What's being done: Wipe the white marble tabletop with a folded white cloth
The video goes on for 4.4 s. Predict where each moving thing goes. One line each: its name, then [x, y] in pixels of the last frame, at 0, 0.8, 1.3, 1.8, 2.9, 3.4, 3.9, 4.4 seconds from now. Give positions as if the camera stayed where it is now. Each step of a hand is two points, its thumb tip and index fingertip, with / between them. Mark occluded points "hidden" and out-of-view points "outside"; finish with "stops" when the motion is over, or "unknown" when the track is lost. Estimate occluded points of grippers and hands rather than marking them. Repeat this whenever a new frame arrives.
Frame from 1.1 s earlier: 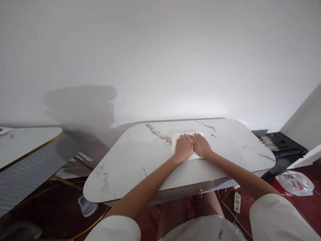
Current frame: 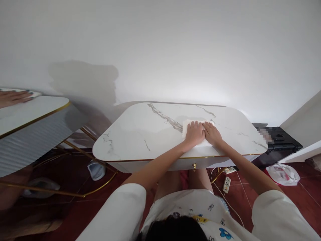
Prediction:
folded white cloth: [199, 133] [190, 111] [190, 109] [193, 108] [199, 139] [200, 142] [209, 136] [204, 119]
left hand: [202, 129]/[202, 126] [192, 108]/[193, 107] [192, 105]/[192, 105] [196, 105]/[196, 106] [203, 135]/[202, 128] [204, 141]/[203, 133] [214, 135]/[213, 130] [208, 118]/[208, 116]
right hand: [205, 129]/[201, 124] [195, 108]/[192, 106] [195, 105]/[192, 104] [199, 106]/[196, 104] [206, 134]/[202, 128] [207, 139]/[203, 133] [217, 133]/[211, 128] [210, 117]/[206, 114]

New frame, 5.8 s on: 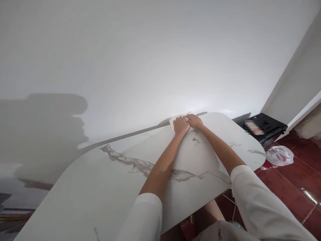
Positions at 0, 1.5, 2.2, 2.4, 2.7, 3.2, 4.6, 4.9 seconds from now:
folded white cloth: [183, 123] [212, 171] [205, 141] [202, 135] [197, 129] [190, 122] [210, 138] [216, 153]
left hand: [186, 121]/[186, 119] [221, 171]/[211, 157] [210, 139]/[207, 135] [205, 133]/[203, 130] [200, 126]/[199, 124] [194, 119]/[193, 117] [215, 136]/[210, 130] [223, 151]/[215, 141]
right hand: [190, 119]/[185, 117] [220, 163]/[211, 156] [212, 136]/[204, 132] [208, 131]/[201, 127] [203, 125]/[197, 121] [197, 117]/[192, 115] [216, 133]/[209, 128] [223, 146]/[214, 140]

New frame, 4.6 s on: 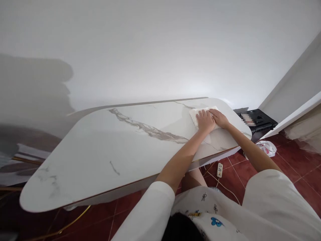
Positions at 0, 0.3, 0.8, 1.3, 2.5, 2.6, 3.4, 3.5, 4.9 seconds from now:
folded white cloth: [207, 119] [210, 131] [217, 139] [225, 136] [201, 105] [200, 104] [203, 102] [204, 103] [226, 132]
left hand: [211, 117]/[207, 112] [216, 129]/[210, 121] [225, 139]/[219, 130] [234, 135]/[226, 127] [206, 103]/[204, 101] [204, 101]/[203, 100] [208, 99]/[206, 98] [209, 100]/[206, 98] [234, 131]/[227, 123]
right hand: [213, 116]/[207, 111] [216, 126]/[209, 121] [225, 135]/[217, 129] [232, 132]/[225, 127] [208, 102]/[204, 99] [207, 101]/[202, 98] [210, 99]/[206, 97] [210, 100]/[206, 97] [233, 128]/[226, 123]

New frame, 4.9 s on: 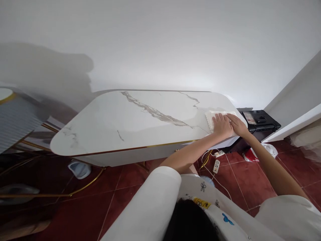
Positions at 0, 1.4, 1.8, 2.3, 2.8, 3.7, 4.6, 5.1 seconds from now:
folded white cloth: [223, 124] [213, 102] [208, 97] [208, 96] [214, 98] [232, 118] [154, 137] [70, 141]
left hand: [229, 123]/[224, 116] [217, 100]/[216, 98] [213, 94]/[212, 93] [213, 93]/[211, 92] [219, 96]/[216, 92] [238, 116]/[235, 111] [154, 138]/[157, 127] [66, 141]/[76, 129]
right hand: [229, 121]/[224, 116] [219, 101]/[215, 97] [215, 95]/[211, 92] [215, 94]/[210, 92] [220, 95]/[216, 93] [239, 117]/[234, 112] [161, 135]/[159, 126] [66, 137]/[78, 127]

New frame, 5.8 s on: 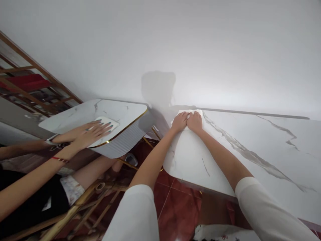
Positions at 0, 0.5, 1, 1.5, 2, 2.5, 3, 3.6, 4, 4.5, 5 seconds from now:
folded white cloth: [189, 118] [195, 112] [204, 115] [199, 125] [184, 150] [191, 158] [203, 131] [203, 115] [208, 113] [210, 118] [205, 130]
left hand: [186, 118]/[190, 115] [194, 110]/[197, 109] [202, 115]/[205, 111] [198, 125]/[202, 120] [184, 150]/[187, 140] [191, 159]/[194, 149] [203, 130]/[206, 126] [202, 115]/[205, 112] [207, 113]/[210, 111] [209, 119]/[211, 115] [203, 131]/[206, 125]
right hand: [189, 118]/[191, 114] [197, 110]/[197, 108] [205, 114]/[206, 110] [202, 125]/[203, 121] [187, 150]/[190, 140] [195, 160]/[196, 149] [207, 130]/[206, 125] [206, 114]/[205, 112] [211, 112]/[210, 111] [213, 118]/[212, 115] [207, 131]/[207, 126]

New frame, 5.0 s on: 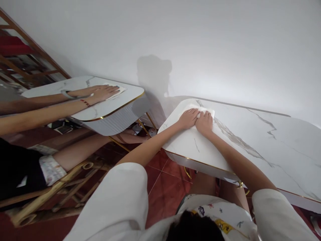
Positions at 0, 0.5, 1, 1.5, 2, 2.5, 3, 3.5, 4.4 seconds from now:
folded white cloth: [198, 117] [189, 132] [188, 142] [199, 138] [202, 115] [204, 105] [205, 103] [211, 104] [205, 123]
left hand: [197, 117]/[200, 113] [188, 132]/[192, 125] [187, 143]/[191, 134] [199, 136]/[201, 129] [202, 116]/[204, 113] [204, 104]/[206, 102] [204, 103]/[207, 101] [211, 105]/[213, 102] [205, 124]/[207, 118]
right hand: [200, 118]/[201, 113] [191, 133]/[194, 125] [190, 144]/[192, 133] [203, 137]/[202, 128] [205, 116]/[204, 111] [207, 104]/[206, 100] [207, 103]/[207, 99] [214, 105]/[214, 101] [207, 125]/[208, 120]

